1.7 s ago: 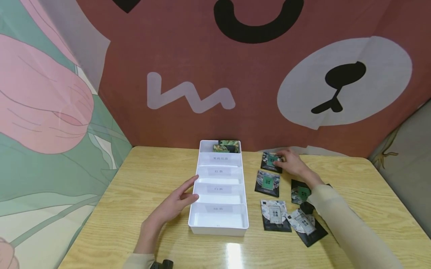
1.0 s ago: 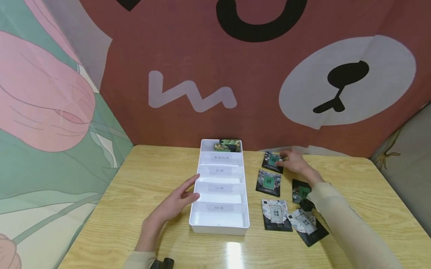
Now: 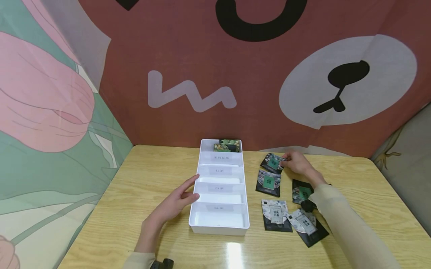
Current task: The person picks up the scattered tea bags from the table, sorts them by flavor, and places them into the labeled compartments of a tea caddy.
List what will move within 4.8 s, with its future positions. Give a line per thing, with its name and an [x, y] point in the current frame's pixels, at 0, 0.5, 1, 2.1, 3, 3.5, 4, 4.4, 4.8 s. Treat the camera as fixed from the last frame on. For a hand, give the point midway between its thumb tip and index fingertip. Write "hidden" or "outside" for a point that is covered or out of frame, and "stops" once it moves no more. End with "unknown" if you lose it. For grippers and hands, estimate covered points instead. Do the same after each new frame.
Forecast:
teal-label tea bag: [272, 164] [272, 161] [273, 157] [262, 150] [255, 144] [246, 144] [236, 144] [231, 146] [230, 149]
right hand: [283, 162] [283, 158] [283, 152] [272, 144] [265, 139] [256, 139] [246, 138] [241, 140] [239, 144]

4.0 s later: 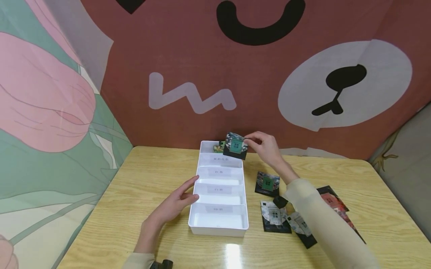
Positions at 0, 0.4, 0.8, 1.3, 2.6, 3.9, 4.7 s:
teal-label tea bag: [236, 146] [230, 147] [230, 151] [229, 160] stops
right hand: [246, 140] [241, 141] [239, 145] [240, 149] [249, 154] [269, 165] [279, 170]

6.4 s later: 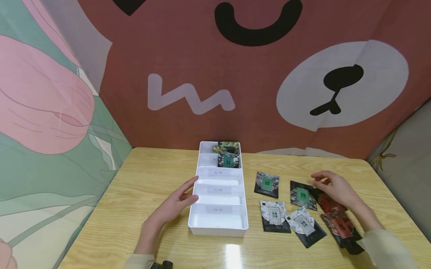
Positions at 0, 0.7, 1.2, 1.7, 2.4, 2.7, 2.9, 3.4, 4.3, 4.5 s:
red and black tea bag: [327, 202] [327, 202] [325, 199] [327, 201] [328, 203] [328, 203] [328, 203] [327, 198] [325, 183] [321, 183]
right hand: [313, 180] [321, 185] [327, 189] [330, 190] [336, 192] [337, 192] [337, 192] [336, 187] [335, 173] [331, 171]

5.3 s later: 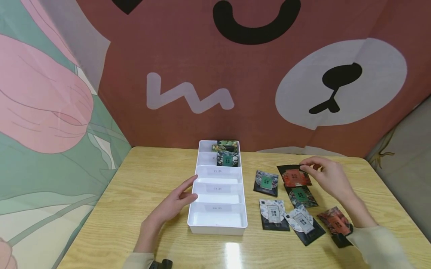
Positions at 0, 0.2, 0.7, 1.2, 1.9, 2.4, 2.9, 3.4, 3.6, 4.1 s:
red and black tea bag: [294, 176] [288, 174] [271, 167] [258, 164] [238, 161] [228, 163] [224, 164] [228, 167] [228, 174] [228, 174]
right hand: [303, 166] [296, 165] [280, 160] [267, 155] [247, 152] [237, 155] [235, 158] [240, 161] [242, 161] [248, 162]

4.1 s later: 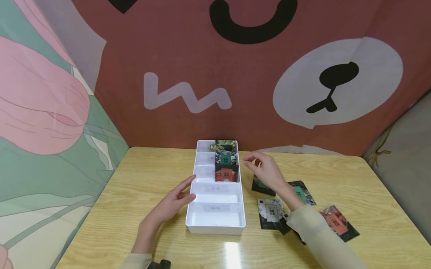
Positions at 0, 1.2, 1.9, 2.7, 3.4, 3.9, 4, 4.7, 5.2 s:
red and black tea bag: [338, 223] [338, 223] [338, 223] [338, 223] [330, 222] stops
right hand: [246, 162] [276, 180] [299, 192] [322, 204] [331, 211] [333, 212] [333, 212] [339, 214] [340, 209]

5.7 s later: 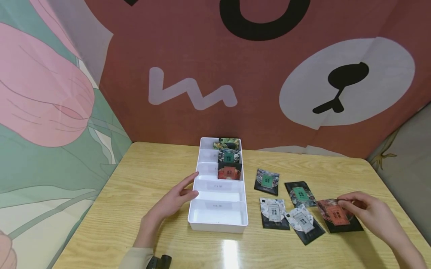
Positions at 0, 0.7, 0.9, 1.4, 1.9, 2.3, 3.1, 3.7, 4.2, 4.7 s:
red and black tea bag: [339, 214] [318, 199] [314, 196] [295, 187] [273, 177] [261, 168] [245, 160] [231, 161] [226, 163] [228, 164]
right hand: [341, 201] [322, 187] [316, 185] [298, 177] [279, 167] [267, 159] [249, 152] [235, 153] [232, 155] [235, 158]

